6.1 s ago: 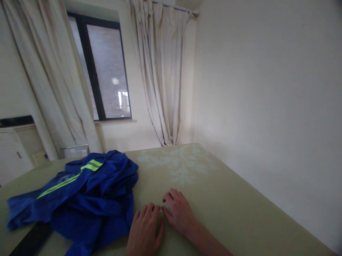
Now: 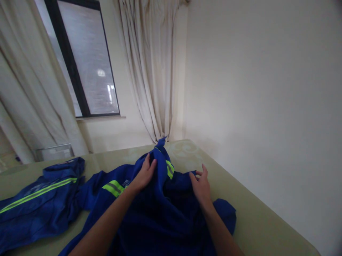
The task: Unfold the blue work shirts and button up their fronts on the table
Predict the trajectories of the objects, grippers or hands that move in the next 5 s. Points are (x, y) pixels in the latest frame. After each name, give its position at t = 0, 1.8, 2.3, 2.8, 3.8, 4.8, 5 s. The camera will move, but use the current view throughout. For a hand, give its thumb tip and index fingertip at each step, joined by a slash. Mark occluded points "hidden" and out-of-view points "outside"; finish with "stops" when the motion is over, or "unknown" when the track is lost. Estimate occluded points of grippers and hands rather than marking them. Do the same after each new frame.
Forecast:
blue work shirt with reflective stripes: (158, 210) (149, 204) (161, 205) (167, 214) (155, 222) (154, 197) (152, 197)
left hand: (153, 160)/(153, 154) (160, 246)/(165, 221) unknown
right hand: (192, 172)/(202, 164) (213, 212)/(213, 207) (255, 209)/(249, 206) (258, 216)/(256, 202) outside/(176, 236) (170, 180)/(168, 170) (167, 175)/(166, 167)

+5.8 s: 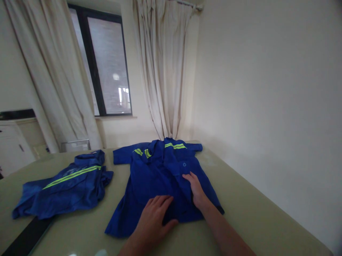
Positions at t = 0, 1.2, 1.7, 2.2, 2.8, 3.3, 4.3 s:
left hand: (172, 212)/(173, 199) (160, 194)/(161, 194) (163, 195)/(161, 196) (162, 195)/(162, 195) (158, 194)/(161, 193) (160, 196)/(160, 197) (174, 220)/(173, 224)
right hand: (182, 174)/(180, 172) (166, 191)/(161, 190) (167, 194)/(159, 191) (161, 193)/(159, 192) (162, 191)/(166, 201) (163, 190)/(167, 199) (164, 193)/(167, 190)

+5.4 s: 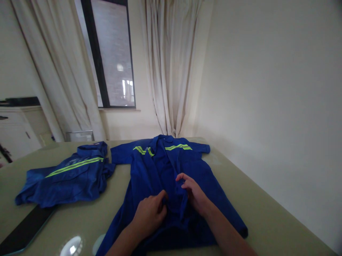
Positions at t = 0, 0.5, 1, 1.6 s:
left hand: (163, 204)/(168, 201) (167, 197)/(168, 196) (169, 198)/(167, 202) (167, 195)/(165, 200)
right hand: (181, 187)/(177, 180) (169, 188)/(171, 185) (167, 192)/(167, 186) (167, 189)/(169, 187)

